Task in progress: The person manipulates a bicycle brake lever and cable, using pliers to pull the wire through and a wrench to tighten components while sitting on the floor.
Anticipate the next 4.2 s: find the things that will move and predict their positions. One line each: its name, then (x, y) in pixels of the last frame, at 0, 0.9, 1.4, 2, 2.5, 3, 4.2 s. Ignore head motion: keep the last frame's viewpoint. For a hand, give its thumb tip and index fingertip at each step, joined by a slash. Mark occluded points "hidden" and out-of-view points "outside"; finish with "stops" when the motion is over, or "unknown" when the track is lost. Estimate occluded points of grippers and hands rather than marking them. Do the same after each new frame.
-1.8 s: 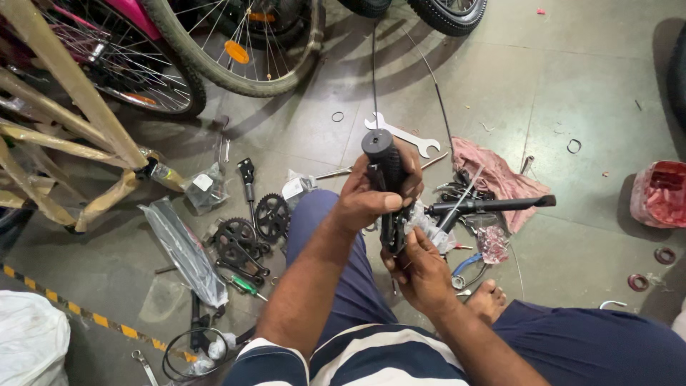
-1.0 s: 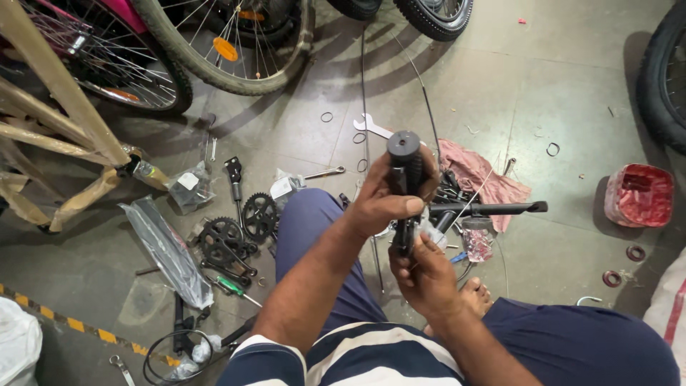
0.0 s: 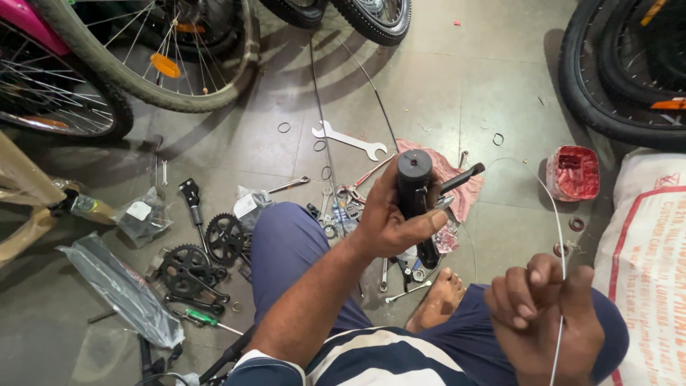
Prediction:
black handlebar with brake levers and plastic wrap: (422, 220) (421, 218) (423, 218) (425, 217) (419, 211) (402, 185) (387, 196)
thin silver brake wire: (557, 214) (625, 209) (626, 217) (627, 220) (601, 165) (412, 125) (368, 53)
left hand: (441, 217)/(434, 174) (442, 211)/(433, 173) (444, 210)/(434, 173) (446, 211)/(435, 175) (440, 190)/(431, 155) (410, 146)/(402, 116) (369, 113)/(368, 85)
right hand: (587, 271)/(536, 284) (480, 291)/(473, 272) (471, 282)/(466, 266) (459, 281)/(458, 269) (422, 252)/(438, 223) (401, 230)/(403, 218) (355, 254)/(359, 262)

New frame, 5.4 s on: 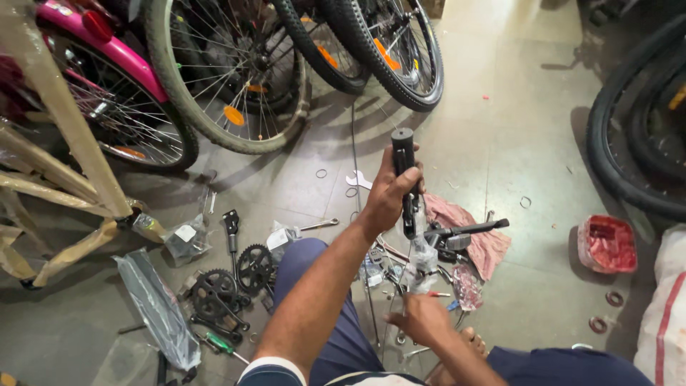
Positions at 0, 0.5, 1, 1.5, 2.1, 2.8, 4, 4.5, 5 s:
thin silver brake wire: (418, 231) (423, 219) (415, 265) (408, 278) hidden hidden (430, 245) hidden hidden
left hand: (416, 173)/(416, 147) (426, 177)/(426, 152) (427, 175)/(427, 151) (422, 172)/(414, 153) (420, 170)/(413, 164) (424, 170)/(414, 166) (417, 168)/(402, 162) stops
right hand: (387, 310)/(400, 302) (427, 205)/(425, 194) (426, 229)/(428, 219) (410, 236)/(426, 229) (414, 229)/(429, 215) (418, 228)/(429, 215) (425, 239)/(424, 234) (409, 236)/(426, 220) (411, 218)/(420, 212)

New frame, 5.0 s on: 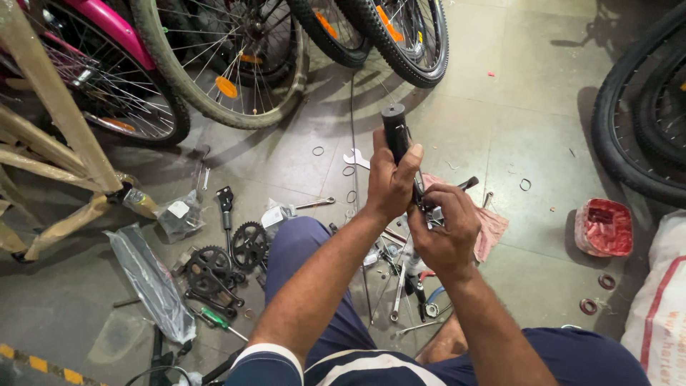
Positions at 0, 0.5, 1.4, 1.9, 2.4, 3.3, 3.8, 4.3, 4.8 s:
black handlebar with brake levers and plastic wrap: (418, 220) (403, 225) (392, 202) (395, 205) (396, 207) (398, 211) (399, 211) (400, 210) (401, 200)
red Y-shaped hex wrench: (426, 274) (426, 274) (433, 261) (441, 196) (481, 199) (451, 201) (436, 202) (441, 214) (422, 231)
left hand: (420, 148)/(409, 143) (386, 151)/(380, 131) (383, 133)/(379, 110) (400, 144)/(394, 115) (394, 147)/(387, 118) (392, 147)/(386, 116) (401, 150)/(395, 119) (407, 148)/(401, 118) (406, 144)/(397, 115)
right hand: (414, 204)/(425, 198) (474, 245)/(483, 243) (423, 286)/(425, 287) (417, 192)/(415, 192) (472, 189)/(469, 197) (439, 187)/(433, 198) (414, 198)/(415, 196) (412, 200)/(419, 200) (405, 218)/(405, 206)

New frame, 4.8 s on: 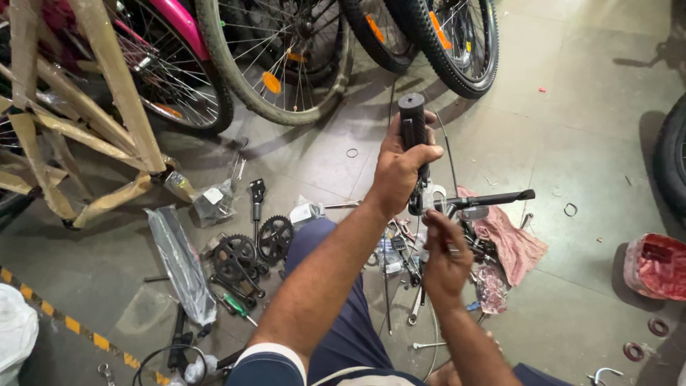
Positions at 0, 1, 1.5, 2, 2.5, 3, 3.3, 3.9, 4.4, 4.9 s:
black handlebar with brake levers and plastic wrap: (428, 208) (426, 206) (424, 206) (429, 209) (376, 219) (357, 260) (388, 271) stops
thin silver brake wire: (433, 316) (432, 320) (433, 322) (433, 319) (440, 221) (430, 251) (429, 286) (413, 194) (412, 227) (410, 192)
red Y-shaped hex wrench: (448, 242) (438, 229) (431, 229) (439, 226) (500, 233) (466, 242) (456, 222) (558, 196) (483, 192) (460, 285)
left hand: (439, 151)/(432, 121) (437, 147)/(426, 117) (434, 148)/(422, 117) (448, 164)/(421, 111) (312, 176)/(303, 168) (244, 317)/(254, 307) outside (321, 175)/(335, 169) (397, 243)/(411, 227) (360, 211)/(367, 202)
right hand: (431, 227)/(432, 215) (424, 221)/(432, 218) (435, 223)/(430, 216) (427, 223)/(427, 219) (500, 244)/(494, 232) (472, 265)/(466, 257) (459, 250)/(456, 242) (514, 254)/(505, 243) (429, 244)/(420, 232) (447, 317)/(452, 308)

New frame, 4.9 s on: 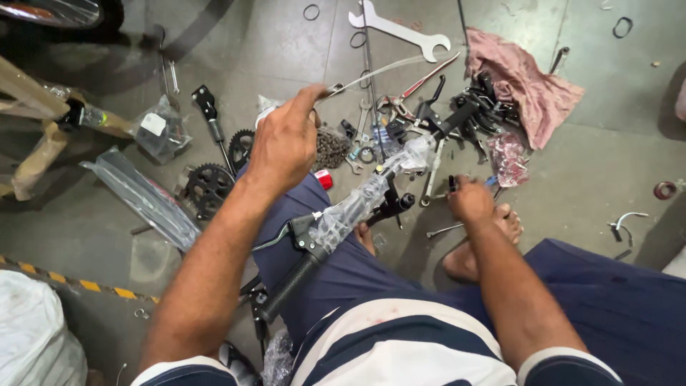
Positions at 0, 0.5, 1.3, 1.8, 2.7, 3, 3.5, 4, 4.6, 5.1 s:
thin silver brake wire: (375, 72) (391, 112) hidden hidden (269, 141) (255, 143) (412, 128) (405, 140) (422, 124) (421, 126)
red Y-shaped hex wrench: (456, 191) (433, 203) stops
black cable housing: (373, 91) (355, 90) (458, 281) (327, 81) (260, 117) (279, 122) (261, 100) (347, 108) (387, 117) (372, 122)
left hand: (310, 116)/(317, 100) (320, 138)/(321, 125) (394, 167)/(406, 153) (402, 152)/(410, 106) (398, 139)/(411, 124) (394, 152)/(414, 137) (369, 163)/(377, 106) (368, 136)/(380, 127) (371, 133)/(369, 132) (383, 139)/(382, 118)
right hand: (449, 195)/(455, 185) (404, 218)/(408, 220) (664, 94)/(601, 70) (478, 118)/(458, 125) (443, 157)/(441, 136) (438, 156)/(433, 135) (460, 147)/(464, 131) (450, 151)/(447, 136) (486, 134)/(487, 118) (482, 137)/(470, 125)

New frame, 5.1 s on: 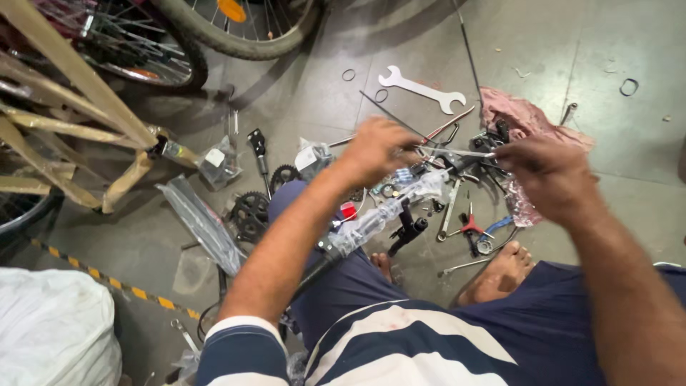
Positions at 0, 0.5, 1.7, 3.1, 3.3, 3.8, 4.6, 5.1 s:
black handlebar with brake levers and plastic wrap: (388, 211) (388, 211) (388, 211) (388, 211) (376, 206) (379, 198) (378, 222) (378, 222)
thin silver brake wire: (452, 151) (440, 176) (372, 189) hidden hidden hidden hidden hidden
black cable housing: (413, 129) (434, 137) (423, 148) (428, 128) (434, 118) (435, 114) (455, 185) (478, 185)
left hand: (419, 161)/(418, 144) (425, 180)/(423, 172) (357, 198)/(359, 192) (338, 213)/(334, 204) (381, 211)/(380, 200) (381, 212)/(380, 211) (353, 186)/(350, 182) (344, 189)/(348, 182)
right hand: (508, 162)/(496, 151) (457, 185)/(456, 175) (395, 197)/(384, 187) (380, 212)/(377, 198) (412, 212)/(404, 207) (410, 212)/(407, 209) (478, 210)/(479, 195) (548, 212)/(551, 197)

